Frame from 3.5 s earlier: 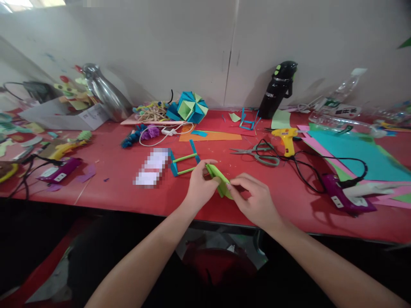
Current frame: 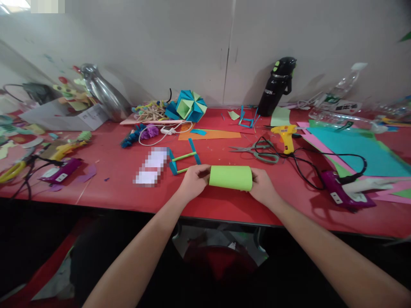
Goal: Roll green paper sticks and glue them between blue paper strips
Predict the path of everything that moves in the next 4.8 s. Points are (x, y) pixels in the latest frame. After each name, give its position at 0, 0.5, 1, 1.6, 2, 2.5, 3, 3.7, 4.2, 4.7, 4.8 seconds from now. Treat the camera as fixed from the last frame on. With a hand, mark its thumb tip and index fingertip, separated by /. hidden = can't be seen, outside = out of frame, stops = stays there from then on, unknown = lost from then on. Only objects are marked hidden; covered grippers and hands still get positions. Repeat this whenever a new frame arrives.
left hand: (219, 176)/(222, 174) (220, 176)/(222, 175) (218, 178)/(223, 178) (214, 181)/(222, 183) (215, 181)/(222, 181) (221, 183)/(225, 178) (215, 185)/(222, 182) (216, 184)/(220, 181) stops
right hand: (237, 180)/(231, 178) (234, 183)/(233, 175) (237, 184)/(232, 181) (240, 183)/(231, 182) (242, 186)/(232, 183) (237, 186)/(232, 183) (231, 189)/(227, 177) (232, 188)/(228, 177) (230, 187)/(228, 178) (233, 186)/(228, 179) (234, 186)/(229, 180)

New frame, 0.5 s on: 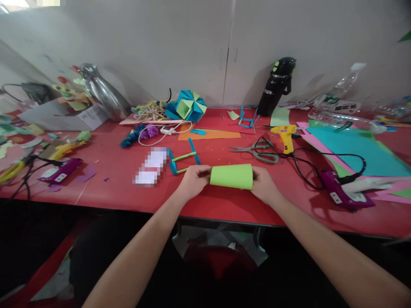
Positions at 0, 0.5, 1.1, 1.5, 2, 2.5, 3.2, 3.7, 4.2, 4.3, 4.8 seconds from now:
left hand: (220, 176)/(222, 175) (218, 178)/(223, 177) (214, 181)/(221, 183) (215, 181)/(222, 181) (221, 183)/(224, 178) (215, 185)/(222, 182) (216, 184)/(220, 181) (218, 183)/(223, 180) stops
right hand: (234, 183)/(232, 175) (237, 183)/(232, 181) (240, 183)/(231, 182) (242, 186)/(232, 183) (237, 186)/(232, 183) (230, 189)/(227, 177) stops

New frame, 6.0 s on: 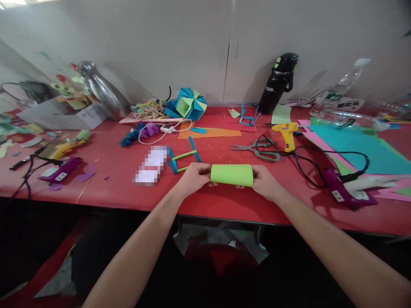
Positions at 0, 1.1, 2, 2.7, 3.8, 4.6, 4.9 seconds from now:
lime green paper sheet: (232, 175) (231, 175) (232, 175) (231, 181) stops
left hand: (218, 179)/(222, 176) (220, 178)/(222, 174) (219, 176)/(222, 173) (221, 175)/(221, 172) (221, 173)/(220, 171) (221, 176)/(220, 168) (222, 176)/(222, 167)
right hand: (235, 183)/(232, 177) (235, 182)/(233, 178) (234, 181)/(229, 170) (235, 179)/(234, 174) (234, 174)/(233, 174) (235, 170)/(234, 173) (236, 166)/(246, 182)

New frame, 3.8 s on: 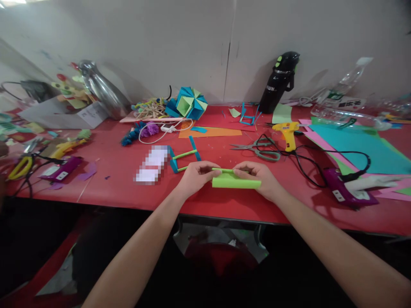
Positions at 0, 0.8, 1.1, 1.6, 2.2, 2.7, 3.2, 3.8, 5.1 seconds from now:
left hand: (221, 173)/(221, 170) (222, 176)/(221, 168) (222, 176)/(222, 166) (221, 173)/(219, 178) (221, 178)/(225, 177) stops
right hand: (235, 173)/(233, 173) (236, 170)/(234, 172) (236, 166)/(246, 181) (236, 179)/(234, 175) (234, 181)/(231, 176) (236, 182)/(232, 176) (235, 182)/(232, 174) (234, 184)/(231, 174) (236, 183)/(233, 180)

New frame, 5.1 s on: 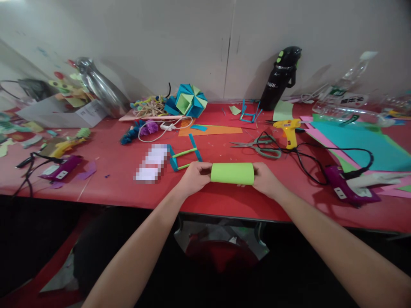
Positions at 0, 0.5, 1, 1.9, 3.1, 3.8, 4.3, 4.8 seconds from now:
right hand: (236, 181)/(234, 178) (239, 181)/(238, 181) (239, 181)/(233, 179) (235, 183)/(234, 177) (235, 183)/(232, 178) (234, 183)/(231, 176) (233, 184)/(230, 174) (234, 176)/(229, 170)

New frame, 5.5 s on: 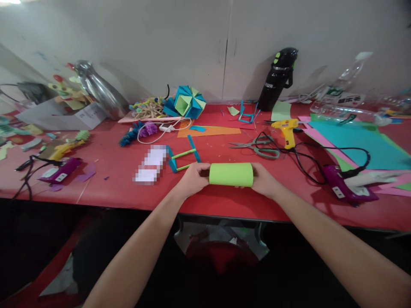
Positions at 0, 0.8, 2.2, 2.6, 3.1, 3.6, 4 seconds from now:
lime green paper sheet: (231, 175) (231, 179) (229, 183) (228, 186) (227, 181) (228, 185) (227, 179)

